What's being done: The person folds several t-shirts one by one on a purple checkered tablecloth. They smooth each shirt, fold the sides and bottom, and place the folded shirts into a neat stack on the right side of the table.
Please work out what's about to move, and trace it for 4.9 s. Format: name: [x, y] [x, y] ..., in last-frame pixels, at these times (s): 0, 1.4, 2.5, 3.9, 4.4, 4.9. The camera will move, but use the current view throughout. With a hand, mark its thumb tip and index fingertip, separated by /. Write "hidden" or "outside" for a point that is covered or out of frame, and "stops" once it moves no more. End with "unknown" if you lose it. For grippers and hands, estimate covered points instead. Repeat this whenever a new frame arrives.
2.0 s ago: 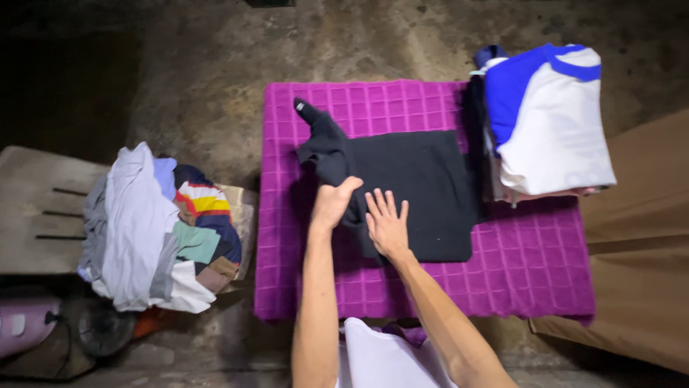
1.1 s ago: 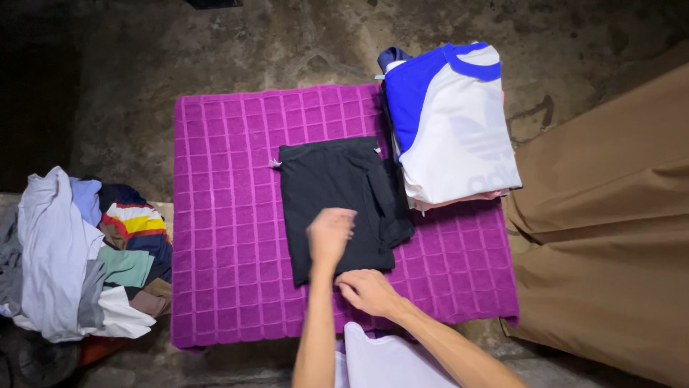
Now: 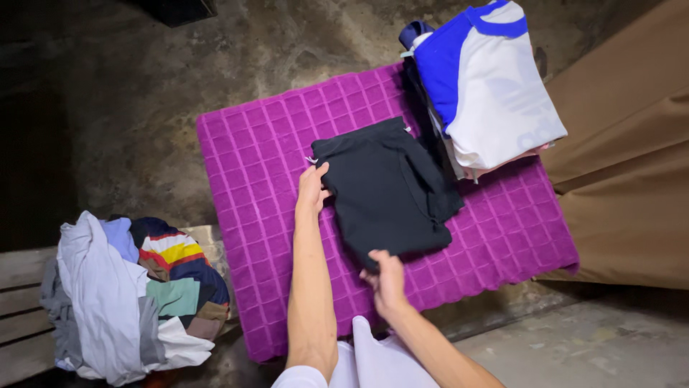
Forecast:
black t-shirt: [382, 194] [335, 217] [332, 219] [326, 208] [317, 208] [322, 204]
left hand: [326, 163]/[329, 162] [287, 274]/[268, 258] [262, 212]/[249, 213] [281, 218]/[255, 223] [269, 231]/[242, 232] [320, 229]/[297, 216]
right hand: [375, 254]/[375, 257] [419, 219]/[402, 199] [395, 170]/[402, 178] [380, 178]/[388, 171] [368, 178]/[377, 159] [337, 217]/[329, 193]

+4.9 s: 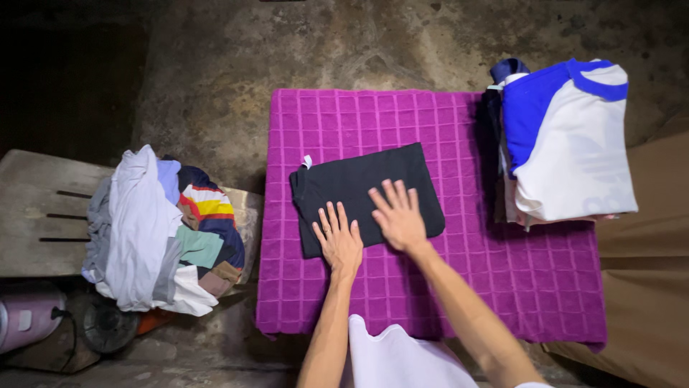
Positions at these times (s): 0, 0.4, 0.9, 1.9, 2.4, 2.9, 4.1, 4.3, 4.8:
black t-shirt: [364, 198] [361, 207] [376, 216] [362, 210] [363, 221] [381, 202] [546, 148] [551, 150] [563, 148]
left hand: [355, 221]/[338, 202] [386, 247]/[390, 247] [353, 229]/[351, 222] [339, 232]/[322, 228] [332, 222]/[318, 223] [344, 181]/[360, 189] [545, 154]/[522, 149] [547, 147]/[520, 141] [580, 123]/[567, 92]
right hand: [374, 215]/[374, 190] [383, 183]/[384, 150] [401, 190]/[386, 183] [403, 238]/[404, 224] [395, 236]/[397, 233] [430, 190]/[423, 174] [614, 169]/[606, 143] [615, 162]/[614, 132] [599, 132]/[616, 101]

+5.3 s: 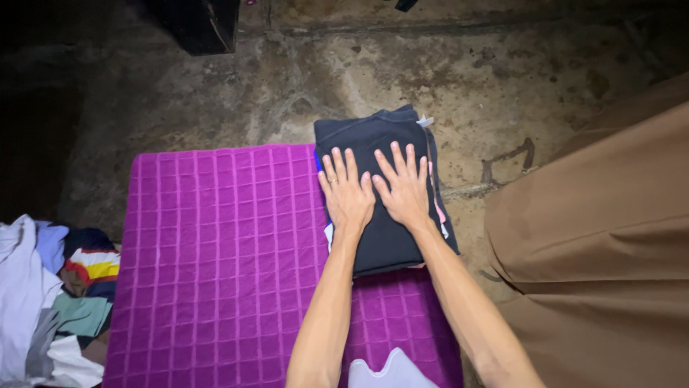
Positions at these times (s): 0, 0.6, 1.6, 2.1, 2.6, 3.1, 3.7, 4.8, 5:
white t-shirt: [21, 296] [21, 296] [21, 296] [21, 296] [8, 309] outside outside outside outside
left hand: [367, 175]/[346, 151] [358, 184]/[342, 157] [65, 340]/[36, 340] [37, 366]/[24, 369] [57, 326]/[52, 326] outside outside outside outside
right hand: [375, 179]/[378, 151] [380, 176]/[386, 152] [126, 273]/[114, 252] [54, 318]/[41, 301] [66, 334]/[68, 324] [68, 311]/[67, 313] [42, 269]/[33, 270] outside outside/[247, 377]

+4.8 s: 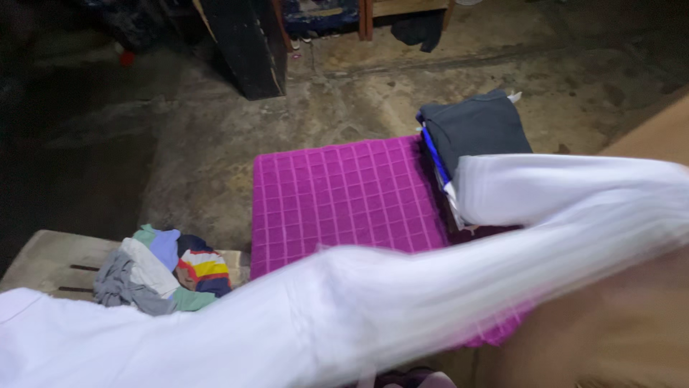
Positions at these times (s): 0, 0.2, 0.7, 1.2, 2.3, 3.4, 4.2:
white t-shirt: [334, 307] [457, 321] [324, 229] [331, 249] [331, 262] [319, 228] [325, 230]
left hand: [79, 259]/[68, 297] [58, 226]/[61, 256] [193, 168]/[172, 169] [274, 278]/[261, 284] [246, 265]/[240, 265] [247, 177]/[243, 183] [308, 235]/[289, 218]
right hand: [637, 173]/[614, 157] [593, 164]/[579, 137] [390, 116]/[393, 98] [402, 239]/[419, 228] [402, 241]/[411, 238] [389, 151]/[395, 153] [346, 217]/[348, 197]

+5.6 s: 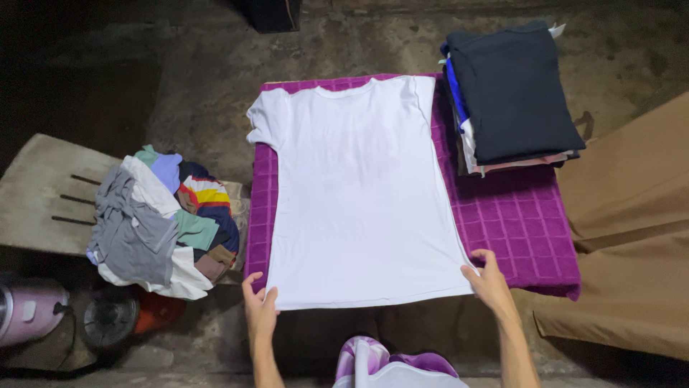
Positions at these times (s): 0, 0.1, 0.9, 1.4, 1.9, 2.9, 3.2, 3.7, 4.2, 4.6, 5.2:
white t-shirt: [357, 199] [358, 200] [350, 161] [343, 140] [342, 134] [330, 71] [345, 98] [349, 179] [342, 194] [343, 201] [344, 203]
left hand: [274, 291]/[262, 279] [272, 293]/[274, 283] [255, 194]/[252, 192] [259, 118]/[255, 123] [266, 121]/[256, 117] [177, 77]/[191, 66] [203, 80]/[212, 76] [263, 222]/[263, 213] [266, 244]/[266, 242] [258, 255]/[247, 251] [321, 215]/[307, 195]
right hand: [465, 265]/[477, 252] [471, 270]/[476, 262] [453, 150]/[451, 156] [424, 77]/[428, 84] [414, 91]/[426, 80] [480, 48]/[468, 46] [482, 69]/[473, 72] [435, 200]/[441, 179] [418, 216]/[428, 223] [431, 231]/[440, 218] [359, 216]/[360, 195]

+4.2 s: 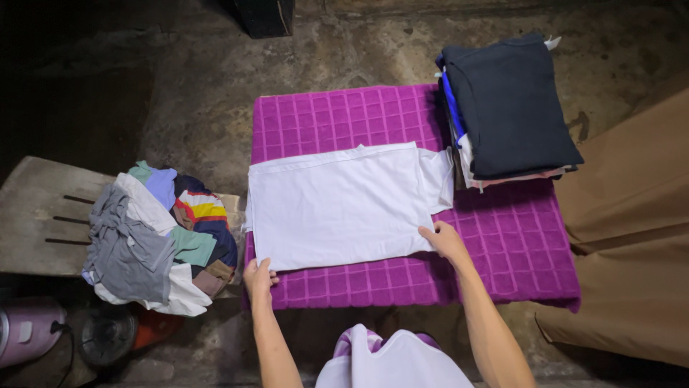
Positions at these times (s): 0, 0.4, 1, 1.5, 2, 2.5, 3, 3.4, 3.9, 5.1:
white t-shirt: [342, 207] [344, 215] [344, 216] [343, 211] [342, 216] [345, 219] [343, 217] [347, 217] [366, 202] [403, 208]
left hand: [267, 259]/[268, 257] [259, 272]/[248, 268] [321, 229]/[308, 209] [302, 211]/[284, 192] [276, 192]/[263, 173] [246, 221]/[264, 229] [221, 209]/[218, 208] [230, 207]/[230, 199] [333, 165]/[337, 159] [499, 196]/[467, 176]
right hand: [419, 227]/[430, 234] [433, 242]/[442, 229] [360, 229]/[360, 208] [383, 203]/[392, 181] [385, 186]/[391, 165] [404, 181]/[412, 160] [307, 205]/[304, 181] [275, 211]/[276, 192] [342, 170]/[328, 162] [485, 193]/[464, 183]

